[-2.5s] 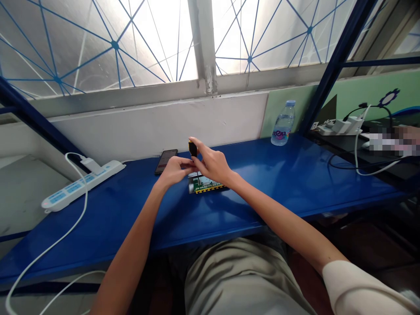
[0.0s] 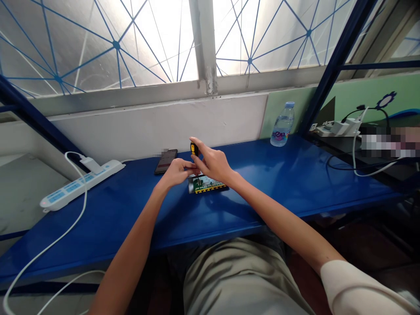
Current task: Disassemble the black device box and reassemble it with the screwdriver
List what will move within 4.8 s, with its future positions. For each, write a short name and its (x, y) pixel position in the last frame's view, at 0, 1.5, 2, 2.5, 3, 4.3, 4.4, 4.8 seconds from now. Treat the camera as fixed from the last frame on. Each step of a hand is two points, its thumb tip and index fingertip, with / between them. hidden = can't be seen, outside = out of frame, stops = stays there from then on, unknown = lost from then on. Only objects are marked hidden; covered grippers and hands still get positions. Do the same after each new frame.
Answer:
black and yellow screwdriver: (196, 155) (201, 151) (248, 148) (239, 164) (240, 174) stops
black device base with green circuit board: (207, 183) (210, 184) (213, 181) (214, 181) (215, 178) (210, 168) (210, 167) (207, 164)
left hand: (198, 172)/(202, 173) (203, 167)/(203, 171) (204, 174)/(205, 175) (206, 173)/(206, 177) (206, 168)/(205, 172) (194, 166)/(189, 169) (192, 164)/(189, 166) (193, 168)/(188, 164)
right hand: (195, 156)/(191, 139) (199, 153)/(195, 131) (243, 151)/(242, 140) (235, 165)/(235, 156) (224, 167)/(228, 162) (225, 166)/(227, 165) (224, 165)/(226, 165) (222, 164)/(223, 161)

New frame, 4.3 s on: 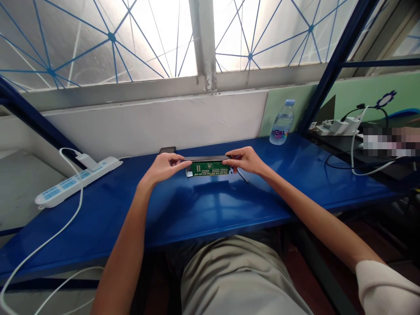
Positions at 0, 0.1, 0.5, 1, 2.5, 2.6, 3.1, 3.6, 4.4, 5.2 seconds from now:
black device base with green circuit board: (208, 165) (208, 165) (205, 162) (204, 165) (205, 167) (206, 167) (205, 171) stops
left hand: (192, 163)/(187, 166) (190, 162)/(187, 163) (191, 166)/(187, 161) (190, 173)/(188, 169) (195, 174)/(192, 159) (195, 177)/(193, 161) (193, 182)/(191, 169) (192, 184)/(191, 171) stops
right hand: (224, 164)/(225, 162) (223, 163)/(225, 163) (221, 162)/(222, 159) (220, 166)/(219, 161) (222, 166)/(222, 151) (221, 172)/(218, 152) (220, 180)/(219, 164) (220, 181)/(221, 165) stops

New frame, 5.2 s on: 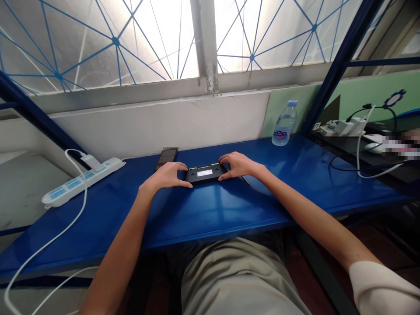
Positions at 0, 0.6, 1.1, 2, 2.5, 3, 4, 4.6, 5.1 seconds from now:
black and yellow screwdriver: (243, 179) (243, 179) (243, 179) (243, 179) (243, 179) (243, 179) (238, 168) (243, 150) (243, 147)
left hand: (193, 186)/(190, 172) (192, 184)/(189, 171) (192, 184)/(189, 171) (191, 184)/(190, 172) (192, 184)/(190, 172) (192, 184)/(190, 169) (203, 184)/(203, 169) (218, 184)/(216, 169) (231, 182)/(224, 169)
right hand: (220, 180)/(221, 169) (222, 180)/(222, 167) (222, 180)/(223, 167) (222, 181)/(224, 168) (223, 181)/(223, 168) (222, 180)/(218, 163) (228, 160)/(234, 154) (241, 138)/(241, 141) (244, 136)/(244, 136)

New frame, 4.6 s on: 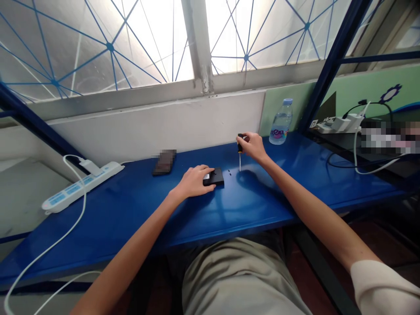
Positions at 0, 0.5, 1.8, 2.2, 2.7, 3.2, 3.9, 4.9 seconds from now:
black and yellow screwdriver: (240, 150) (240, 147) (234, 144) (234, 144) (233, 144) (234, 142) stops
small black screw: (228, 171) (228, 171) (222, 168) (222, 168) (221, 167) (222, 166) (219, 162) (221, 162)
left hand: (216, 185)/(214, 170) (229, 183)/(222, 169) (222, 170)/(223, 172) (221, 170)/(223, 171) (222, 170)/(224, 171) (225, 169)/(223, 170) (222, 166)/(221, 165) (221, 167)/(220, 169)
right hand: (238, 138)/(237, 141) (240, 136)/(240, 136) (237, 132)/(237, 133) (236, 132)/(237, 133) (235, 132)/(237, 134) (238, 130)/(239, 133) (239, 128)/(240, 134) (242, 126)/(242, 129)

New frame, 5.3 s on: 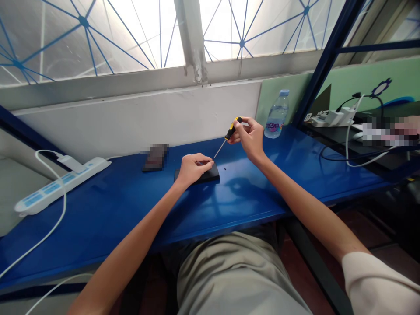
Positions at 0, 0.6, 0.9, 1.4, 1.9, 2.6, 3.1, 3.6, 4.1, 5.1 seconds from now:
black and yellow screwdriver: (229, 135) (230, 134) (232, 134) (231, 135) (231, 134) (232, 135) (235, 137) (237, 139) (233, 143) (233, 146)
black device base with green circuit board: (197, 176) (197, 176) (197, 176) (197, 176) (198, 176) (197, 176) (196, 176) (191, 171) stops
black device cover shell: (198, 180) (198, 180) (198, 180) (197, 180) (198, 180) (198, 180) (197, 180) (191, 175) stops
left hand: (214, 163)/(214, 164) (214, 161)/(213, 162) (214, 161)/(214, 162) (216, 162)/(215, 161) (214, 162)/(214, 162) (214, 161)/(214, 162) (210, 163)/(212, 165) (204, 161)/(205, 162) stops
right hand: (234, 120)/(235, 122) (236, 120)/(237, 123) (238, 120)/(239, 124) (236, 121)/(238, 125) (237, 122)/(238, 124) (238, 123)/(240, 125) (242, 128)/(244, 128) (242, 132)/(245, 131) (237, 136)/(241, 135) (238, 137)/(244, 139)

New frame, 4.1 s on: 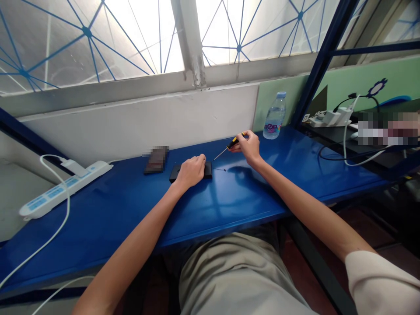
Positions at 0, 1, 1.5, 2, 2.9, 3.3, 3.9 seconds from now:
black and yellow screwdriver: (232, 144) (232, 147) (234, 151) (234, 151) (232, 154) stops
right hand: (236, 138)/(240, 137) (237, 139)/(243, 140) (239, 142)/(240, 150) (232, 144)/(235, 148) (228, 155)/(236, 154) (227, 152)/(238, 156) (227, 158)/(234, 159)

